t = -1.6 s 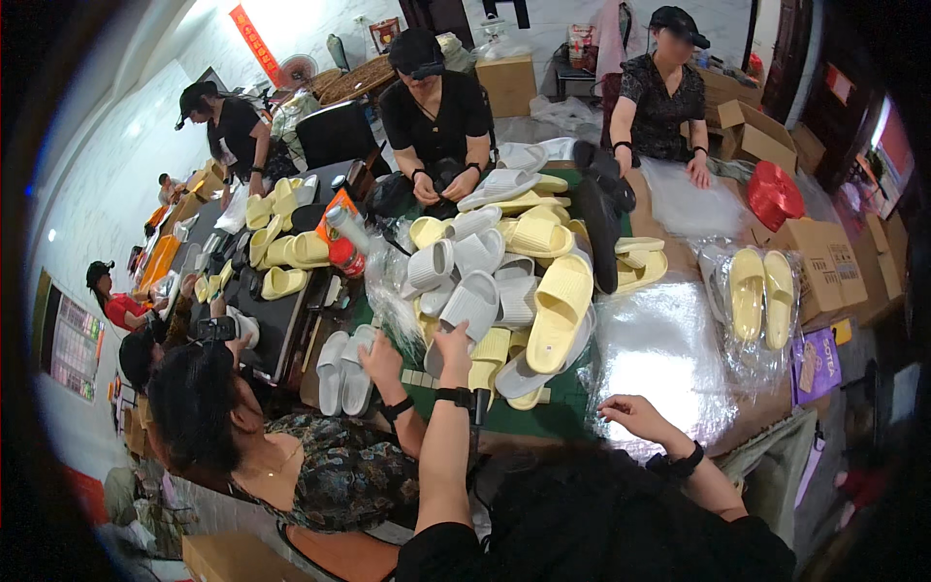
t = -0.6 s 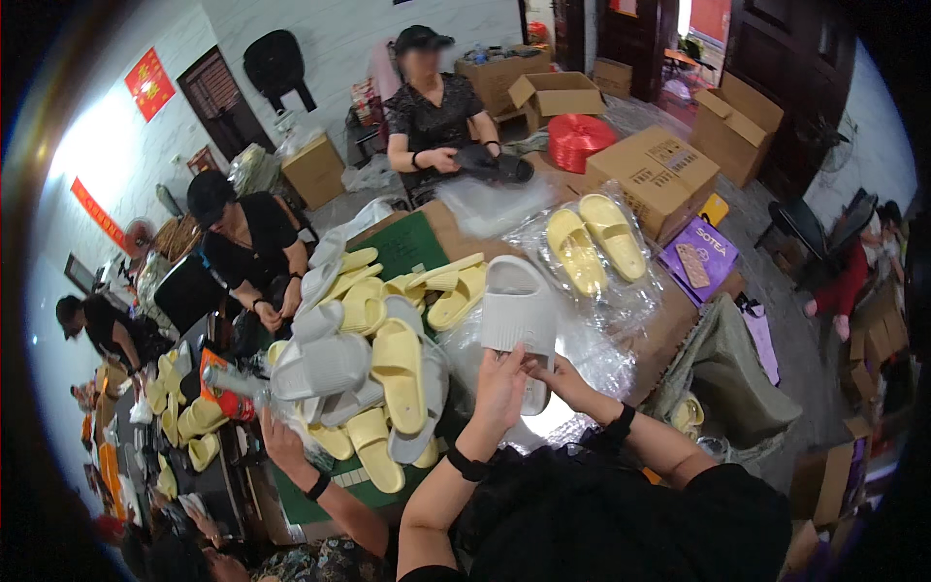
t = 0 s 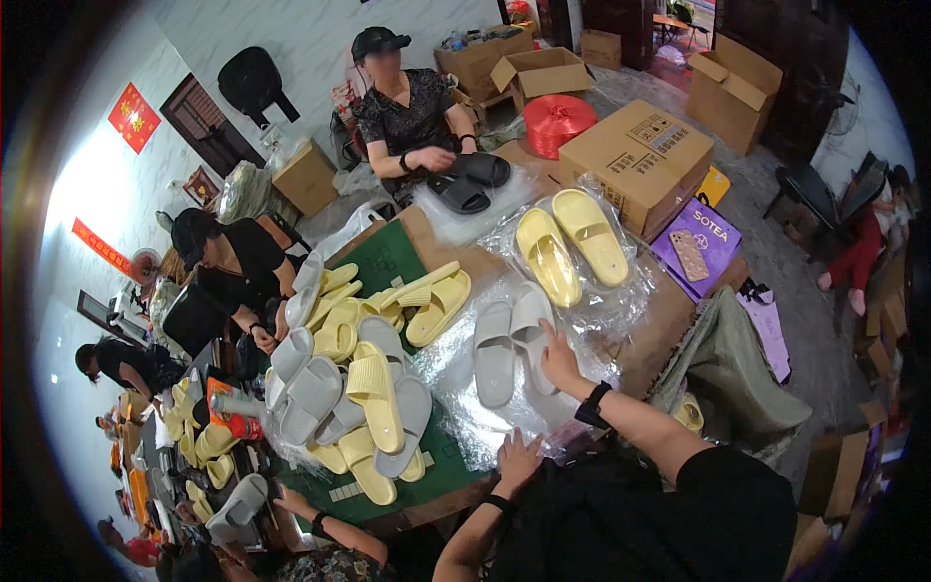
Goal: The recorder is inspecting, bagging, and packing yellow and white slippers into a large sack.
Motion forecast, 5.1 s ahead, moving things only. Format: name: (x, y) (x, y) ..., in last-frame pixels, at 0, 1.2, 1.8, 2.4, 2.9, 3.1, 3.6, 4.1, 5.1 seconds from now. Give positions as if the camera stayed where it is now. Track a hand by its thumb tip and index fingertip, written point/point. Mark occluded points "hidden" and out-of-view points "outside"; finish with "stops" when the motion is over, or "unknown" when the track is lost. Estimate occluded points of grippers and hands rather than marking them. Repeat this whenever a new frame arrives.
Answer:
pair of light gray slippers: (515, 346) (559, 446) (573, 413) (646, 359) (695, 359) (656, 362) (583, 338) (511, 365) (579, 411)
clear plastic bag: (509, 393) (512, 369) (548, 375) (666, 346) (690, 328) (642, 330) (562, 362) (514, 387) (577, 424)
left hand: (539, 457)/(539, 435) (509, 433)/(505, 423) (583, 419)/(592, 394) (658, 432)/(683, 425) (646, 448)/(681, 436) (636, 444)/(672, 428) (598, 463)/(598, 454) (526, 448)/(531, 437) (637, 451)/(646, 422)
right hand: (548, 351)/(551, 318) (566, 442)/(548, 442) (557, 433)/(557, 425) (622, 421)/(632, 417) (660, 406)/(677, 389) (627, 417)/(635, 394) (592, 381)/(590, 359) (522, 376)/(535, 350) (639, 393)/(646, 366)

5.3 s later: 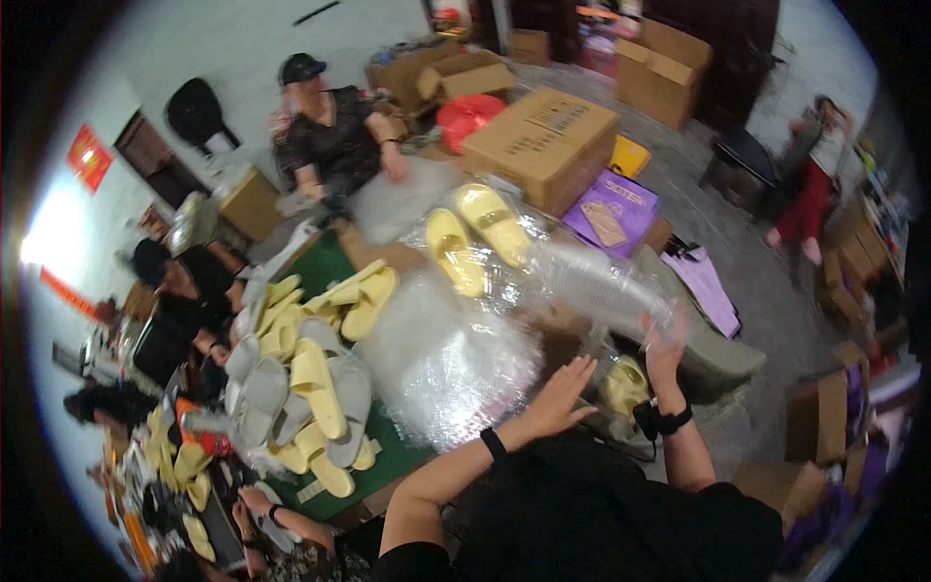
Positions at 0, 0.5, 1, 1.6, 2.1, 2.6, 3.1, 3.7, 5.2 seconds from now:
pair of light gray slippers: (596, 284) (667, 351) hidden hidden hidden hidden hidden hidden hidden
clear plastic bag: (596, 288) (666, 354) hidden hidden hidden hidden hidden hidden hidden
stack of bagged yellow and gray slippers: (474, 237) (474, 237) (474, 237) (474, 237) (466, 250) (474, 246) (645, 367) (659, 389) (613, 388)
large green woven sack: (684, 356) (665, 357) (664, 358) (656, 351) (656, 336) (663, 348) (670, 371) (660, 361) (661, 359)
left hand: (594, 410)/(595, 362) (574, 428)/(578, 419) (582, 427)/(581, 427) (577, 440)/(576, 436) (569, 438)/(570, 434) (570, 440)/(566, 438) (576, 424)/(591, 425) (568, 432)/(561, 433) (570, 437)/(585, 449)
right hand: (645, 317)/(664, 303) (697, 374)/(709, 357) (633, 427)/(647, 410) (514, 241)/(547, 215) (507, 243)/(522, 242) (522, 247)/(520, 246) (681, 404)/(665, 395) (691, 421)/(682, 411) (617, 392)/(646, 385)

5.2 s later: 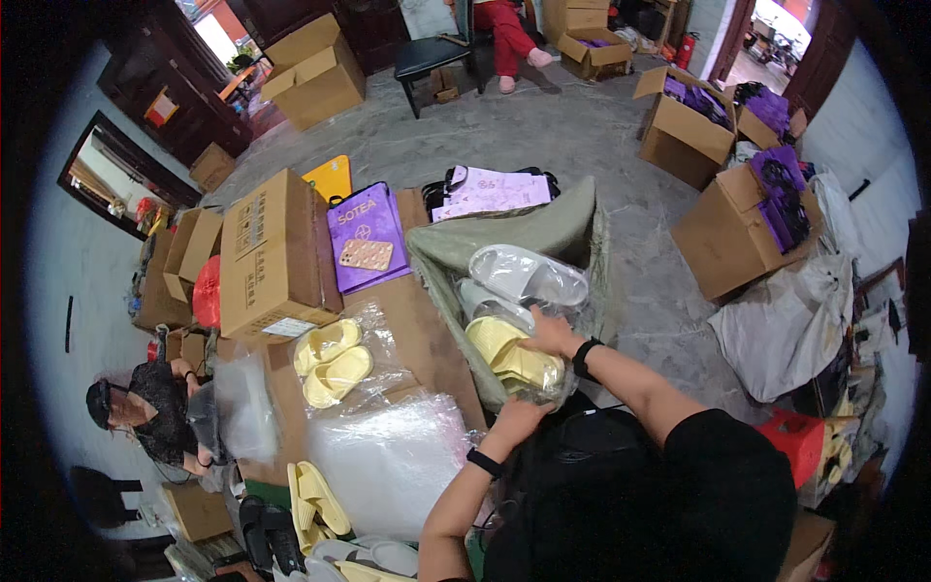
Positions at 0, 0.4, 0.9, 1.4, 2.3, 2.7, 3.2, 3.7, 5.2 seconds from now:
stack of bagged yellow and gray slippers: (516, 342) (517, 351) (531, 361) stops
large green woven sack: (516, 291) (519, 291) (532, 294) (537, 297) (547, 287) (535, 276) (522, 281) (506, 308) (509, 349)
left hand: (534, 412)/(554, 403) (537, 415)/(542, 402) (567, 407)/(560, 397) (563, 414)/(556, 414) (475, 320)/(449, 330) (462, 338)/(450, 345) (444, 351)/(434, 350) (542, 409)/(513, 423) (531, 429)/(549, 420)
right hand: (520, 345)/(534, 311) (563, 301)/(564, 278) (637, 307)/(640, 296) (594, 302)/(583, 294) (598, 186)/(598, 209) (584, 182)/(592, 186) (630, 252)/(628, 247) (416, 227)/(423, 218) (468, 277)/(453, 252)

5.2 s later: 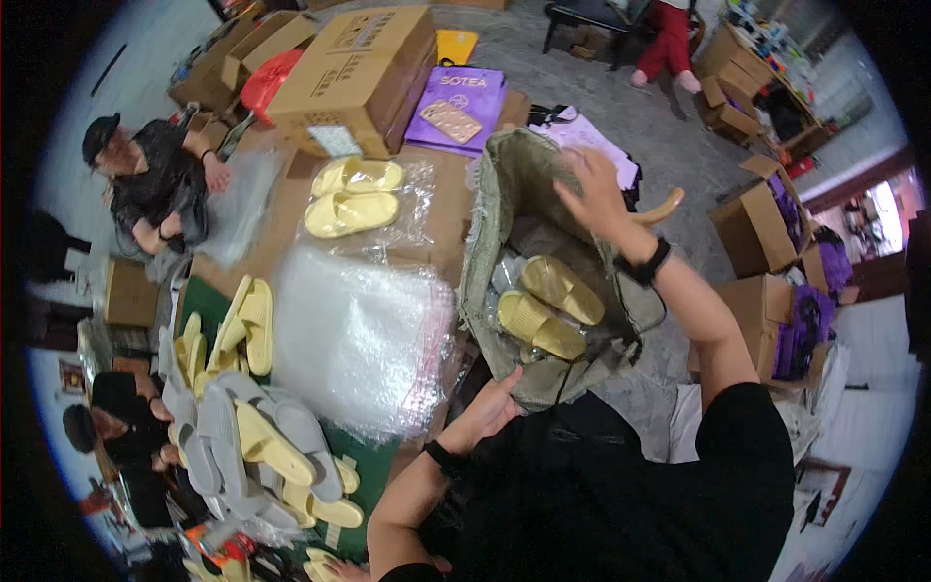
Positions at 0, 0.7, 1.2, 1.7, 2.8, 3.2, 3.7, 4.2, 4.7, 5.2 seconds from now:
bagged pair of yellow slippers: (354, 196) (354, 196) (354, 196) (350, 196) (539, 261) stops
large green woven sack: (553, 276) (585, 247) (583, 208) (564, 219) (591, 286) (585, 279) (583, 289) (591, 278) (559, 246) (563, 242)
left hand: (520, 367)/(536, 369) (485, 338)/(503, 342) (514, 346)/(521, 336) (511, 360)/(512, 350) (506, 375)/(497, 343) (528, 359)/(522, 331) (473, 365)/(477, 359) (481, 347)/(481, 321) (427, 375)/(435, 371) (478, 330)/(472, 319)
right hand: (560, 188)/(563, 157) (665, 233)/(682, 207) (487, 240)/(488, 224) (386, 213)/(390, 214) (573, 333)/(591, 304) (559, 381)/(574, 370) (521, 369)/(532, 358) (308, 499)/(313, 483) (350, 387)/(354, 384) (530, 213)/(558, 173)

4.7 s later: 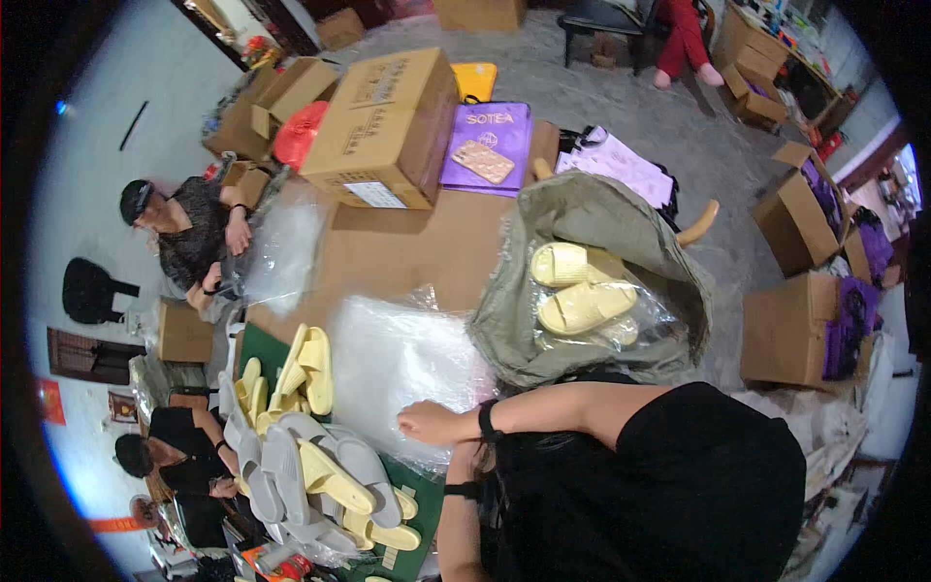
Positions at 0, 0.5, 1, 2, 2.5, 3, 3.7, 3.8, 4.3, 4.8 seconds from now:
large green woven sack: (589, 279) (592, 269) (587, 265) (495, 438) stops
pair of light gray slippers: hidden hidden hidden (285, 471) (285, 471) (285, 471) (294, 466) (293, 459) (244, 435) (339, 398)
left hand: (477, 410)/(485, 405) (522, 365)/(516, 354) (530, 380)/(531, 368) (502, 399)/(505, 391) (471, 424)/(445, 411) (479, 426)/(450, 418) (300, 485)/(311, 501) (305, 491)/(312, 498) (288, 480)/(275, 474) (383, 431)/(369, 433)
right hand: (404, 429)/(408, 425) (560, 247)/(581, 203) (632, 206)/(643, 204) (401, 406)/(399, 390) (441, 418)/(429, 408) (477, 398)/(448, 397) (488, 403)/(462, 397) (485, 399)/(459, 394) (479, 408)/(458, 394) (481, 408)/(461, 401)

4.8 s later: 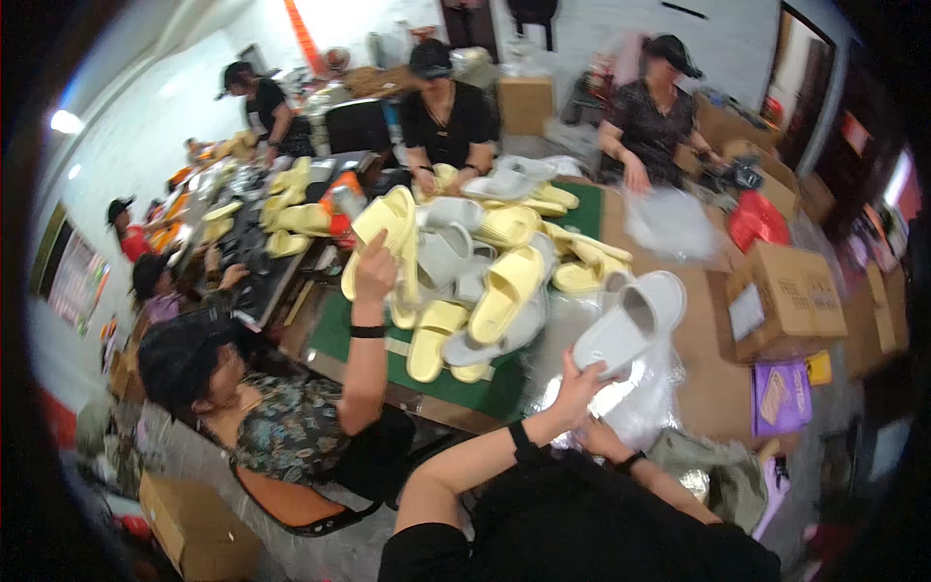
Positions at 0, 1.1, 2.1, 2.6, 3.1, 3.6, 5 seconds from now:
pair of light gray slippers: (631, 323) (626, 344) (666, 359) (629, 386) (631, 388) (632, 398) (631, 414)
clear plastic bag: (611, 386) (611, 386) (593, 366) (588, 365) (591, 367) (595, 363) (603, 360)
left hand: (603, 366)/(585, 347) (568, 457)/(580, 437) (599, 418)/(597, 393) (575, 436)/(587, 411) (567, 416)/(581, 405) (581, 412)/(593, 396) (604, 379)/(606, 370)
right hand: (575, 438)/(578, 418) (655, 362)/(665, 343) (671, 380)/(676, 361) (643, 401)/(641, 380) (645, 404)/(641, 385) (643, 418)/(642, 397) (652, 427)/(649, 416)

